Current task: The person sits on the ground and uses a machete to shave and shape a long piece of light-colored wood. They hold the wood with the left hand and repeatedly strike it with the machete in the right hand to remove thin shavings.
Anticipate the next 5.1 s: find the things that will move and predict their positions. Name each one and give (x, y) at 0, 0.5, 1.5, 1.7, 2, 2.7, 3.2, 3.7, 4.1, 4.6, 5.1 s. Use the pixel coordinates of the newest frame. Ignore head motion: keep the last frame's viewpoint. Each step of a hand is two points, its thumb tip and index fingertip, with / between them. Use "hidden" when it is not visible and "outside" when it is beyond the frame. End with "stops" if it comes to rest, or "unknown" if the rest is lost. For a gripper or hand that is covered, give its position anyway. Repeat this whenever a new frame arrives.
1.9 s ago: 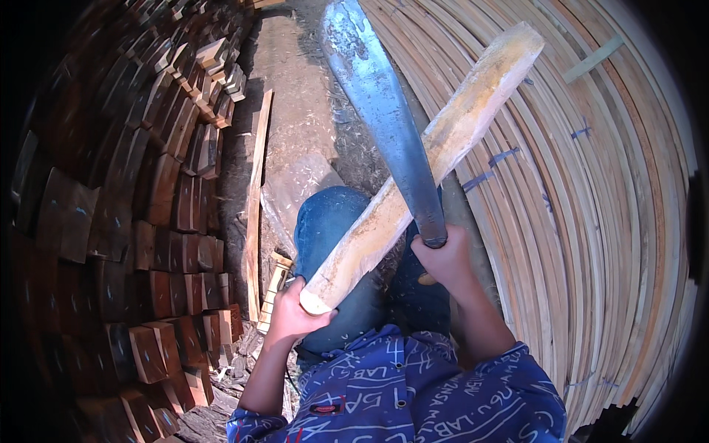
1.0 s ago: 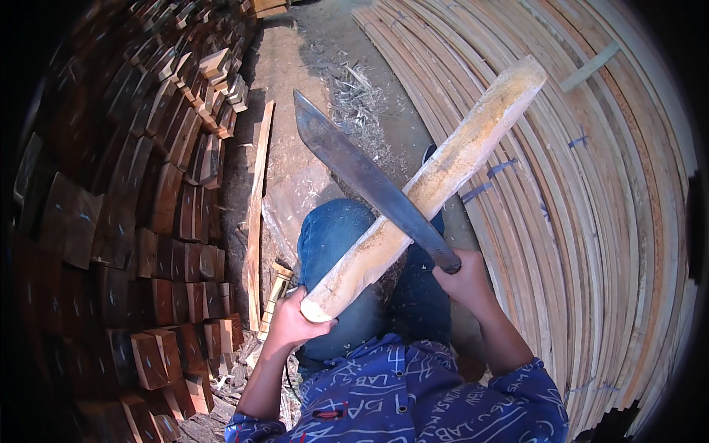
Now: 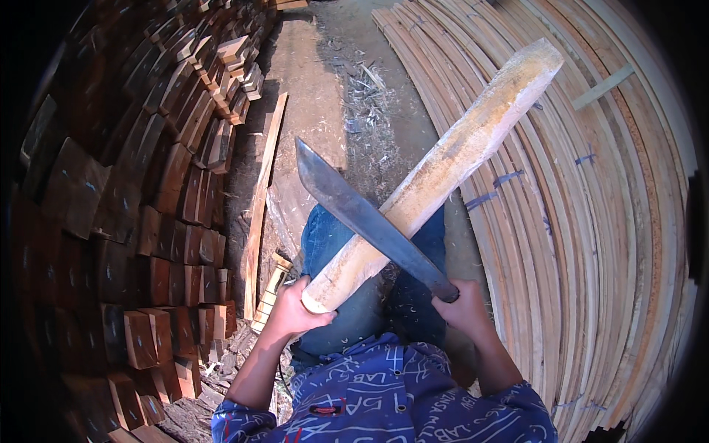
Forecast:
steel machete with wooden handle: (377, 229) (403, 194) (355, 249) (435, 167) (341, 262) (382, 241) (383, 206) (370, 247) (373, 274) (402, 264) (379, 271)
long light-colored piece of wood: (421, 194) (426, 210) (423, 201) (422, 200) (422, 199) (392, 215) (401, 214) (416, 222) (423, 231) (419, 226) (420, 220)
right hand: (434, 296)/(439, 292) (436, 273)/(439, 270) (429, 301)/(434, 294) (436, 276)/(438, 273) (413, 308)/(416, 300) (431, 311)/(437, 303) (445, 272)/(460, 262) (449, 257)/(461, 258) (440, 268)/(452, 269) (477, 270)/(485, 263) (456, 289)/(461, 277)

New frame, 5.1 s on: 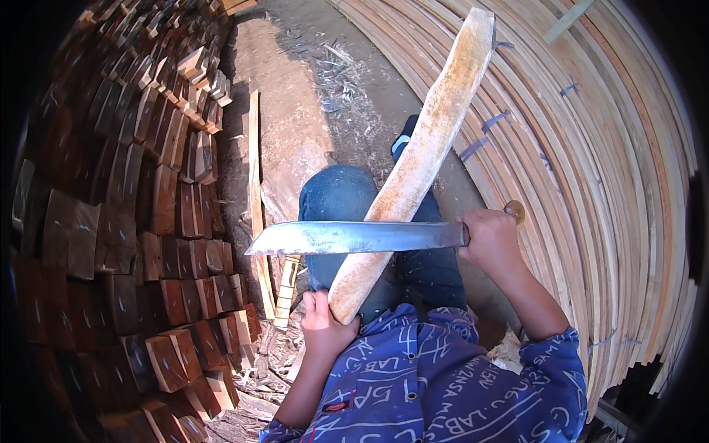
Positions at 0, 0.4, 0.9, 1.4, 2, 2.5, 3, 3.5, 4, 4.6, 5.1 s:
steel machete with wooden handle: (382, 237) (404, 234) (474, 139) (350, 192) (474, 172) (499, 157) (480, 169) (481, 148) (480, 140) (486, 131) (481, 128)
long light-colored piece of wood: (412, 177) (412, 182) (418, 178) (391, 169) (408, 190) (427, 182) (397, 200) (412, 186) (417, 184) (420, 174) (417, 174)
left hand: (353, 315)/(329, 295) (355, 317)/(330, 296) (353, 315)/(329, 295) (332, 311)/(316, 290) (311, 291)/(300, 265) (323, 276)/(313, 243) (307, 278)/(273, 241) (306, 275)/(289, 268) (308, 278)/(292, 263) (314, 283)/(302, 264) (311, 292)/(303, 269)
right hand: (464, 239)/(467, 226) (486, 225)/(491, 218) (525, 214)/(530, 215) (430, 238)/(442, 231) (453, 261)/(462, 262) (467, 248)/(476, 250) (463, 240)/(470, 243) (458, 230)/(468, 235) (458, 228)/(463, 228) (461, 227)/(470, 212) (457, 220)/(469, 197)

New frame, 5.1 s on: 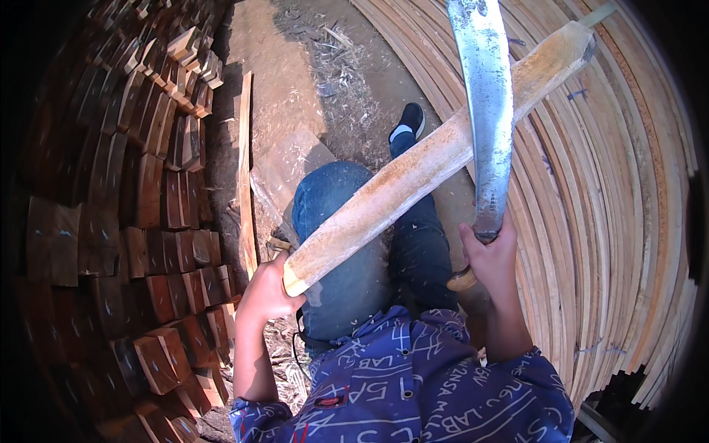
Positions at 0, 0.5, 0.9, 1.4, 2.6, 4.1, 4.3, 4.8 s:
steel machete with wooden handle: (493, 133) (490, 127) (478, 131) (486, 137) (450, 151) (404, 174) (411, 169) (417, 169)
right hand: (458, 228)/(473, 204) (452, 231)/(469, 205) (451, 230)/(473, 199) (454, 231)/(477, 201) (433, 251)/(454, 223) (425, 257)/(444, 229) (428, 261)/(447, 231) (430, 266)/(448, 233)

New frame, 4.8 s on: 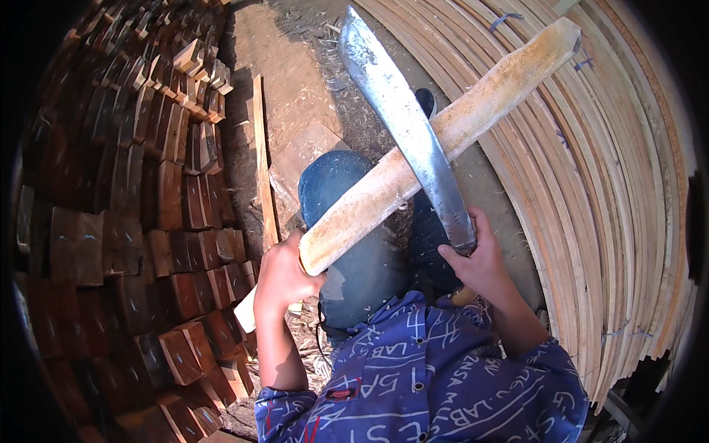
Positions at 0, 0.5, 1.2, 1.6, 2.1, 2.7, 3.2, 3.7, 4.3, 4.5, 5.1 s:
steel machete with wooden handle: (421, 150) (401, 162) (470, 128) (390, 166) (393, 160) (380, 174) (466, 127) (397, 153) (462, 130) (393, 162) (401, 165)
long light-colored piece of wood: (421, 158) (414, 145) (409, 143) (412, 144) (403, 139) (411, 149) (410, 143) (410, 141) (407, 146) (418, 145) (423, 143)
left hand: (319, 271)/(307, 249) (321, 272)/(315, 245) (324, 272)/(318, 243) (323, 270)/(315, 242) (324, 272)/(317, 244) (324, 269)/(314, 243) (324, 270)/(315, 241) (322, 275)/(315, 241) (323, 277)/(317, 245) (326, 272)/(316, 242) (324, 269)/(317, 235)
right hand: (444, 245)/(459, 210) (437, 250)/(451, 214) (446, 240)/(460, 207) (437, 255)/(446, 214) (426, 265)/(425, 216) (427, 254)/(434, 216) (455, 226)/(469, 190) (434, 242)/(449, 208) (452, 236)/(468, 200) (438, 250)/(449, 213) (437, 255)/(450, 218)

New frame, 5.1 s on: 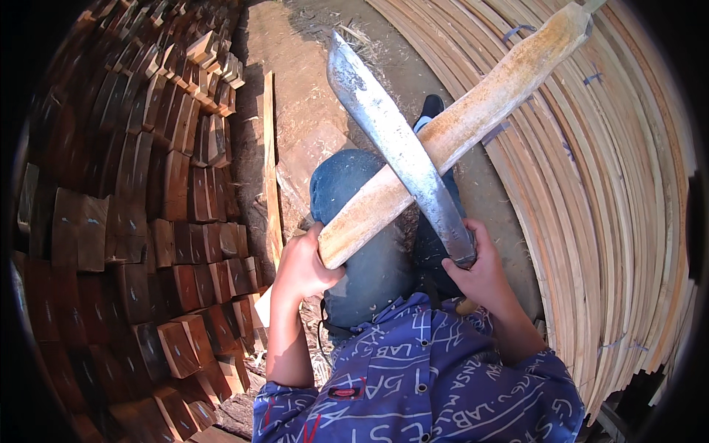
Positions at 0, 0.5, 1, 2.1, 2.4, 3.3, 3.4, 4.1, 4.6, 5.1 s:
steel machete with wooden handle: (414, 166) (433, 148) (376, 188) (403, 180) (457, 174) (463, 167) (462, 163) (462, 141) (436, 155) (431, 180)
long light-colored piece of wood: (436, 146) (433, 148) (432, 147) (444, 135) (425, 118) (470, 161) (474, 161) (455, 170) (469, 148) (468, 148)
left hand: (332, 266)/(327, 231) (336, 266)/(326, 236) (339, 265)/(327, 231) (343, 252)/(349, 220) (339, 260)/(342, 225) (342, 256)/(323, 226) (353, 262)/(329, 228) (332, 276)/(310, 245) (411, 259)/(379, 203) (396, 255)/(366, 234)
right hand: (445, 257)/(460, 221) (460, 247)/(473, 212) (442, 267)/(452, 223) (434, 262)/(448, 231) (450, 266)/(467, 235) (506, 211)/(520, 196) (507, 206)/(520, 191) (491, 202)/(502, 184) (467, 213)/(484, 181) (483, 220)/(500, 217)

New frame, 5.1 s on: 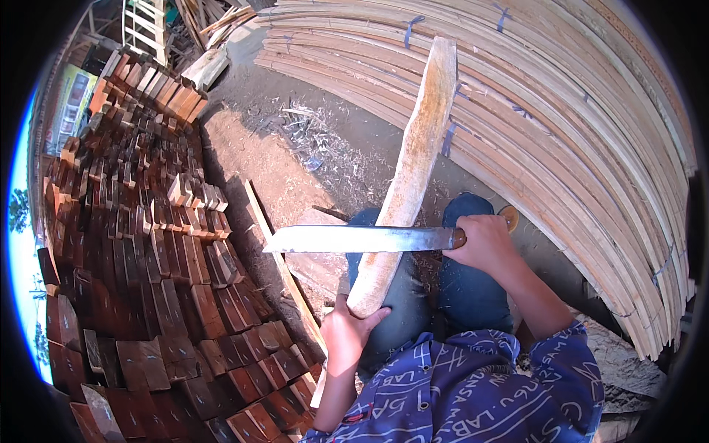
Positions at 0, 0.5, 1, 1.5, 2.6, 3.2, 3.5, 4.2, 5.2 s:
steel machete with wooden handle: (382, 239) (370, 236) (363, 259) (340, 208) (372, 142) (349, 212) (363, 203) (364, 184) (356, 199)
long light-colored piece of wood: (408, 188) (413, 209) (406, 203) (400, 205) (392, 198) (393, 196) (405, 205) (405, 205) (398, 200)
left hand: (384, 313)/(351, 305) (363, 332)/(356, 329) (367, 336)/(365, 325) (367, 347)/(368, 338) (381, 346)/(376, 344) (380, 346)/(376, 344) (384, 342)/(381, 336) stops
right hand: (448, 248)/(464, 237) (451, 248)/(469, 242) (444, 256)/(457, 243) (434, 236)/(449, 226) (461, 169)/(468, 164) (439, 206)/(442, 196) (456, 200)/(459, 190) (453, 180)/(461, 176) (449, 205)/(454, 195)

